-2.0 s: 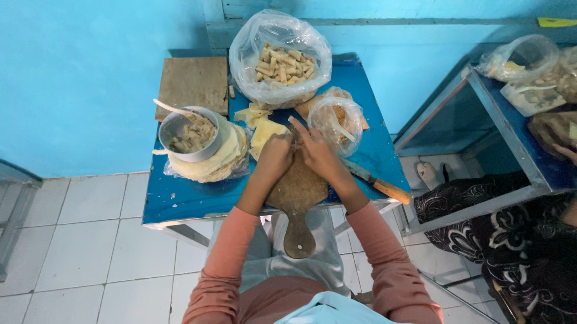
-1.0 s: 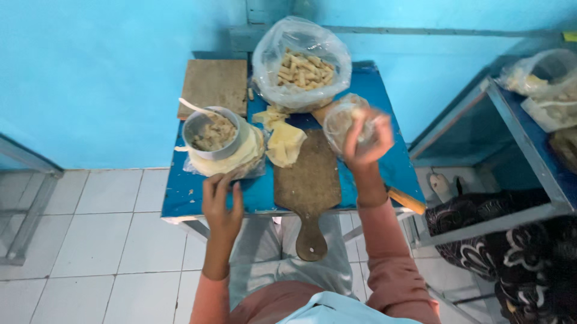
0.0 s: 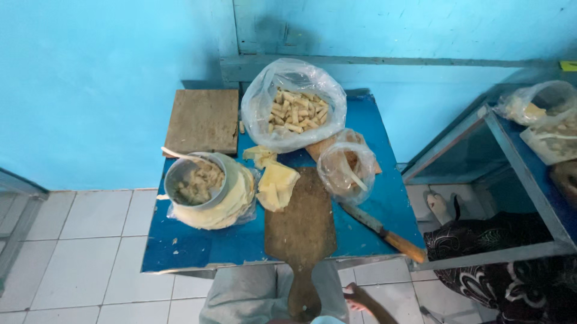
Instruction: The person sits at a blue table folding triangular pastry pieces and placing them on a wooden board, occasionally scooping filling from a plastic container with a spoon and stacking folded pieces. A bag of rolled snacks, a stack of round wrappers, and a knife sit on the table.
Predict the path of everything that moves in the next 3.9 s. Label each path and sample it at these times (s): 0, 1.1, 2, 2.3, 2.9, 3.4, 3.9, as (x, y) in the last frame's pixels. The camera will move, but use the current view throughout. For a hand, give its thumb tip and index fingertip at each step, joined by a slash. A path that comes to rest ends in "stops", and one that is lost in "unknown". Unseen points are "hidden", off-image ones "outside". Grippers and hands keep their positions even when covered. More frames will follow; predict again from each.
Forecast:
triangular pastry wrapper: hidden hidden hidden (302, 221) (307, 227) (299, 224) (280, 209)
left hand: (210, 304)/(204, 306) (237, 302)/(234, 295) (291, 220)/(290, 202) (298, 219)/(296, 217) (299, 233)/(298, 222) (294, 228)/(300, 221) (275, 208)/(274, 208)
right hand: (337, 307)/(335, 296) (365, 301)/(349, 291) (309, 215)/(308, 188) (310, 222)/(316, 198) (310, 224)/(321, 197) (303, 229)/(312, 196) (307, 212)/(309, 186)

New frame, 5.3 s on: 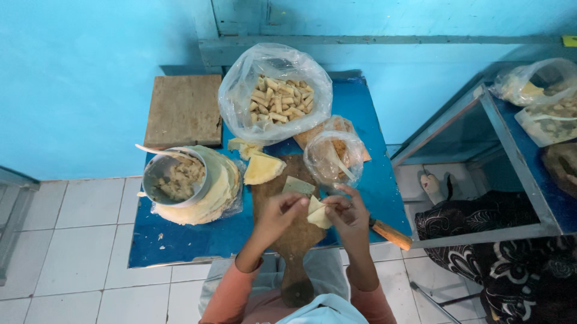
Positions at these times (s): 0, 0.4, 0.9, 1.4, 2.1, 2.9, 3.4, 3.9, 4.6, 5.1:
triangular pastry wrapper: (318, 213) (302, 211) (330, 184) (296, 195) stops
triangular pastry wrapper: (315, 211) (299, 211) (258, 201) (253, 203) (265, 206) (297, 208) stops
triangular pastry wrapper: hidden hidden hidden hidden hidden hidden hidden hidden (281, 200) (308, 210)
triangular pastry wrapper: hidden hidden hidden hidden hidden hidden hidden (261, 167) (280, 200) (283, 215)
left hand: (304, 203)/(303, 200) (298, 213)/(298, 209) (251, 201)/(256, 198) (250, 203)/(255, 200) (266, 207)/(265, 205) (288, 211)/(281, 198) (287, 209)/(281, 198) (271, 208)/(267, 203) (285, 212)/(280, 216) (278, 215)/(281, 213)
right hand: (327, 209)/(337, 187) (307, 213)/(315, 193) (324, 193)/(335, 177) (292, 206)/(297, 182) (311, 197)/(314, 177) (308, 208)/(312, 187) (302, 199)/(304, 181) (274, 172)/(265, 150) (289, 219)/(303, 197) (322, 211)/(332, 191)

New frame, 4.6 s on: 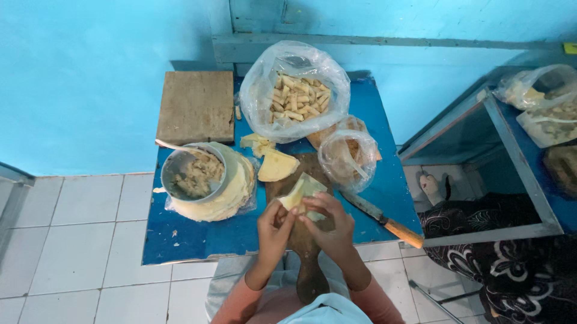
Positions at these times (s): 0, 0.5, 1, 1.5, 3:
triangular pastry wrapper: (296, 198) (320, 208) (304, 212) (311, 210) (311, 210)
triangular pastry wrapper: (291, 198) (293, 213) (270, 208) (294, 215) (272, 224)
left hand: (296, 210)/(290, 214) (288, 213)/(291, 211) (262, 208)/(267, 202) (291, 220)/(292, 217) (267, 227)/(268, 228)
right hand: (301, 216)/(316, 195) (332, 209)/(341, 190) (314, 222)/(314, 213) (303, 233)/(318, 212) (317, 215)/(317, 210)

